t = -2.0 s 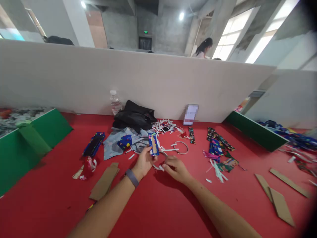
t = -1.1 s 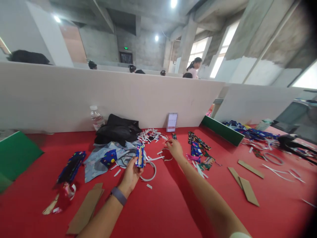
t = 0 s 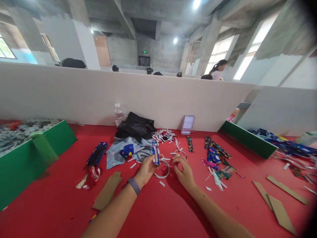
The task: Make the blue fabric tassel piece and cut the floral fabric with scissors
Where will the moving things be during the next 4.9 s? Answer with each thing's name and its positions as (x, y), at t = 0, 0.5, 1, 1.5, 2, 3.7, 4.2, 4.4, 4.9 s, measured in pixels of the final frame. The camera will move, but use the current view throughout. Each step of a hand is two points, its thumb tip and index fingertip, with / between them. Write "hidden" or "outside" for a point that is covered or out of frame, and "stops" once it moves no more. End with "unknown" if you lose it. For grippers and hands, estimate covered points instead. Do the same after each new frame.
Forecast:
blue fabric piece with cardboard strip and red tassel: (156, 154) (160, 157) (159, 157) (150, 154) (153, 156) (152, 155) (149, 154) (149, 153) (154, 155)
left hand: (155, 156)/(158, 155) (159, 160)/(163, 159) (159, 161)/(162, 159) (148, 154)/(155, 155) (150, 156)/(159, 158) (147, 156)/(158, 157) (145, 154)/(155, 155) (144, 153)/(155, 154) (151, 155)/(158, 156)
right hand: (175, 164)/(173, 165) (172, 169)/(168, 172) (171, 172)/(166, 173) (171, 169)/(167, 164) (170, 165)/(168, 166) unknown

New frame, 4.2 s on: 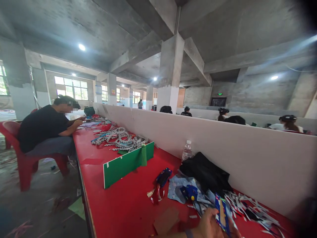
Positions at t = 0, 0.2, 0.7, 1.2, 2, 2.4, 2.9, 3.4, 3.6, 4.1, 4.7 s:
blue fabric piece with cardboard strip and red tassel: (222, 214) (222, 212) (230, 221) (225, 214) (228, 217) (237, 235) outside outside outside outside outside
left hand: (215, 209)/(232, 223) (215, 208)/(232, 222) (225, 217)/(238, 229) (224, 216)/(232, 220) (230, 225)/(229, 218) outside outside outside outside outside outside

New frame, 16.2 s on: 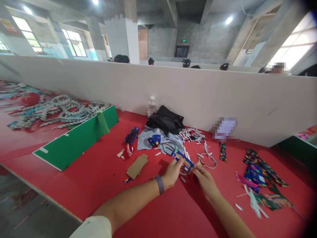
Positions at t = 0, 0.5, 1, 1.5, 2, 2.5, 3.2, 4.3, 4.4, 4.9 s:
blue fabric piece with cardboard strip and red tassel: (184, 161) (183, 160) (178, 151) (168, 152) (158, 167) (159, 167) (158, 167) (158, 169) stops
scissors with grey-white handles: (169, 145) (169, 145) (169, 145) (169, 145) (169, 145) (169, 145) (169, 145) (176, 147) (176, 147) (197, 157)
light blue floral fabric: (148, 138) (148, 138) (148, 138) (148, 138) (148, 138) (148, 138) (148, 138) (148, 138) (148, 138) (154, 141)
thin white tape roll: (184, 169) (184, 169) (184, 166) (184, 166) (187, 165) (192, 161) (194, 161) (205, 165) stops
dark blue patterned fabric scrap: (155, 139) (155, 139) (155, 139) (155, 139) (155, 139) (155, 139) (155, 139) (155, 139) (155, 139) (163, 145)
left hand: (184, 158)/(187, 163) (183, 157)/(186, 163) (176, 147)/(177, 149) (169, 143)/(172, 145) (161, 163)/(161, 168) (163, 167)/(161, 169) (160, 167)/(160, 167) (145, 164)/(147, 159) (145, 164)/(146, 159) (145, 163)/(142, 160)
right hand: (191, 168)/(191, 173) (192, 167)/(191, 172) (198, 163)/(191, 167) (186, 172)/(184, 170) (190, 172)/(185, 171) (196, 169)/(192, 167) (194, 169)/(191, 167) (184, 154)/(177, 149) (186, 154)/(179, 150) (203, 161)/(202, 158)

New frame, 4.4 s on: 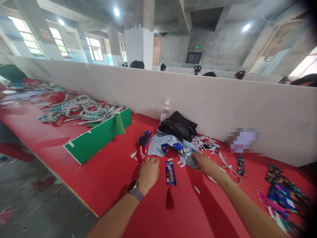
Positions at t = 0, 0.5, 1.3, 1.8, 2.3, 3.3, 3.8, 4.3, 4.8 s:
blue fabric piece with cardboard strip and red tassel: (170, 173) (170, 173) (170, 173) (170, 173) (170, 173) (170, 173) (170, 173) (170, 173) (167, 164)
scissors with grey-white handles: (189, 154) (213, 168) (237, 183) (250, 181) (211, 171) (224, 177) (224, 176) (226, 176) (222, 176)
light blue floral fabric: (161, 143) (168, 146) (176, 147) (189, 148) (194, 152) (191, 153) stops
dark blue patterned fabric scrap: (173, 147) (178, 151) (180, 156) (200, 152) (208, 162) stops
bunch of dark blue fabric strips with tassels: (143, 141) (143, 141) (143, 141) (143, 141) (143, 141) (143, 141) (147, 136) stops
left hand: (158, 168)/(160, 163) (158, 167)/(156, 164) (167, 155)/(165, 153) (196, 154)/(196, 153) (186, 150)/(185, 150) (191, 158)/(188, 159) (155, 146)/(151, 139) (150, 138)/(146, 133) (176, 177)/(177, 178)
right hand: (200, 163)/(191, 158) (219, 172)/(218, 170) (230, 176)/(238, 191) (242, 173)/(242, 182) (205, 164)/(205, 175) (229, 171)/(212, 176) (225, 169)/(214, 174) (223, 171)/(216, 174) (228, 170)/(212, 176)

